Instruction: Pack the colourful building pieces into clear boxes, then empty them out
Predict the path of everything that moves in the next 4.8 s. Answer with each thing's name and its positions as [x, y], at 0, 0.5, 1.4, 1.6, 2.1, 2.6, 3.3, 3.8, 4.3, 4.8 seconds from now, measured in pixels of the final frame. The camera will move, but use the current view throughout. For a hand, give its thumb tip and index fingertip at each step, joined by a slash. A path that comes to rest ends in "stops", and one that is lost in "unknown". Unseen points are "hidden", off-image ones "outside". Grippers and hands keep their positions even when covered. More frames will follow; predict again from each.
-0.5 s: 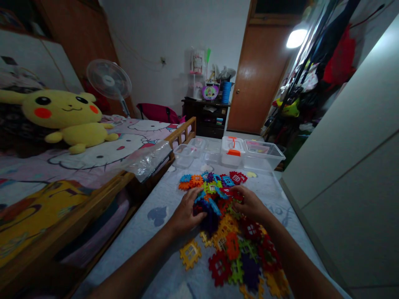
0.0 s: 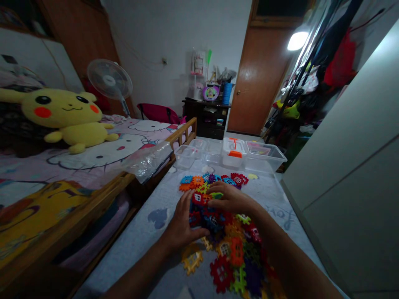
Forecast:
pile of colourful building pieces: [226, 231] [224, 222] [225, 225] [227, 225] [221, 222] [216, 214] [215, 220] [216, 223] stops
left hand: [208, 230]/[194, 191] [218, 290]/[218, 227] [218, 242]/[208, 207] [220, 246]/[213, 210] [246, 296]/[247, 236] [251, 281]/[254, 237] [222, 209]/[225, 201] [191, 207]/[186, 191] [204, 212]/[194, 185] [191, 190]/[185, 179]
right hand: [208, 204]/[204, 196] [227, 182]/[234, 172] [224, 198]/[222, 186] [265, 239]/[265, 205] [260, 265]/[257, 215] [258, 230]/[251, 220] [228, 195]/[219, 187] [216, 187]/[218, 179] [214, 201]/[209, 186] [227, 196]/[221, 184]

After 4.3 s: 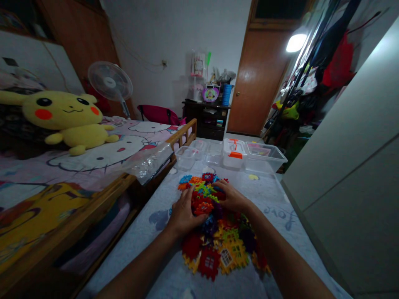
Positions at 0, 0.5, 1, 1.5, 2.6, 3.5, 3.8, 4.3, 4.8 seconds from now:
left hand: [205, 214]/[195, 187] [192, 191]/[186, 180] [197, 188]/[194, 181] [201, 184]/[204, 180] [219, 184]/[218, 181] [182, 215]/[182, 197] [197, 212]/[196, 194] [184, 194]/[184, 188] [180, 190]/[178, 184]
right hand: [215, 203]/[210, 187] [228, 197]/[222, 185] [211, 222]/[202, 211] [247, 203]/[241, 199] [222, 195]/[216, 193] [253, 202]/[250, 197] [246, 211]/[241, 200] [250, 217]/[245, 208] [256, 206]/[252, 205]

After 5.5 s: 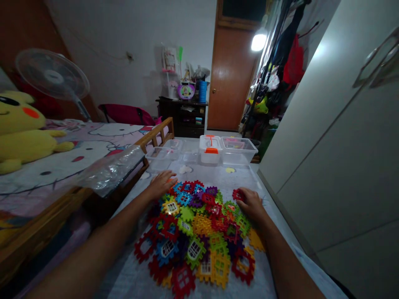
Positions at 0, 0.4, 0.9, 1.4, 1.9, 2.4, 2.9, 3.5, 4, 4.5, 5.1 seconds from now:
red toothed building piece: [238, 194] [240, 196] [239, 197] [239, 197] [239, 198] [239, 198] [240, 197] [249, 184] stops
red toothed building piece: hidden hidden [209, 201] [217, 199] [239, 194] [239, 196] [240, 195] [249, 182] stops
left hand: [176, 179]/[176, 176] [177, 190]/[177, 190] [159, 191]/[158, 187] [158, 197]/[160, 194] stops
right hand: [239, 200]/[238, 190] [242, 201]/[237, 192] [213, 214]/[208, 202] [220, 203]/[213, 199] [241, 189]/[242, 187] [242, 194]/[242, 189] [241, 203]/[237, 190] [250, 190]/[246, 177] [252, 192]/[246, 178] [252, 191]/[243, 180] [224, 204]/[214, 188]

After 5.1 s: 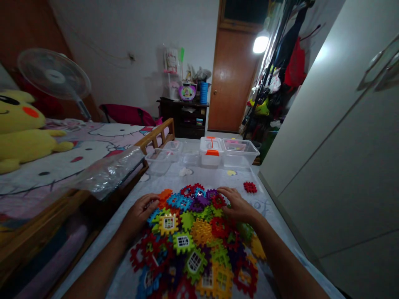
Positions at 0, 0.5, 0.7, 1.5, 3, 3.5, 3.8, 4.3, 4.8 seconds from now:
red toothed building piece: [218, 201] [232, 193] [232, 197] [225, 203] [233, 195] [251, 185] stops
right hand: [225, 209]/[215, 192] [231, 199]/[228, 190] [235, 201]/[232, 195] [229, 201]/[225, 202] [235, 202]/[231, 191] [254, 189]/[250, 176] [254, 192]/[247, 177] stops

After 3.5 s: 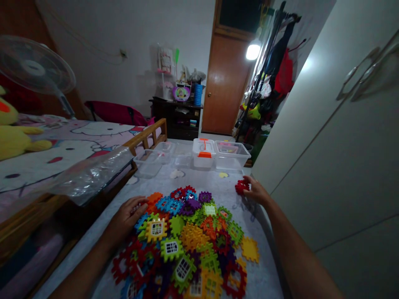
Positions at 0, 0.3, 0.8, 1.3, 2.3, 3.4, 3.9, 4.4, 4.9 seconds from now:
purple toothed building piece: [205, 197] [205, 197] [205, 197] [205, 197] [226, 193] [225, 198] stops
purple toothed building piece: hidden hidden hidden [195, 204] [195, 204] [194, 205] [211, 191] [227, 195] [227, 195]
right hand: [245, 191]/[241, 178] [245, 194]/[239, 179] [245, 195]/[238, 178] [243, 195]/[239, 178] [230, 188]/[227, 186] [193, 212]/[190, 204] [213, 201]/[209, 186] [235, 202]/[224, 188] [229, 203]/[222, 188]

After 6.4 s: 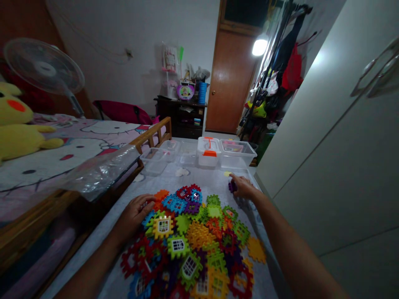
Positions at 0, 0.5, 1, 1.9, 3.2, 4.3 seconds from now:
blue window building piece: [196, 196] [196, 196] [196, 196] [196, 196] [204, 194] [212, 202]
right hand: [236, 194]/[229, 176] [251, 195]/[245, 181] [252, 197]/[245, 187] [236, 195]/[231, 184] [204, 200]/[200, 189] [220, 195]/[220, 193]

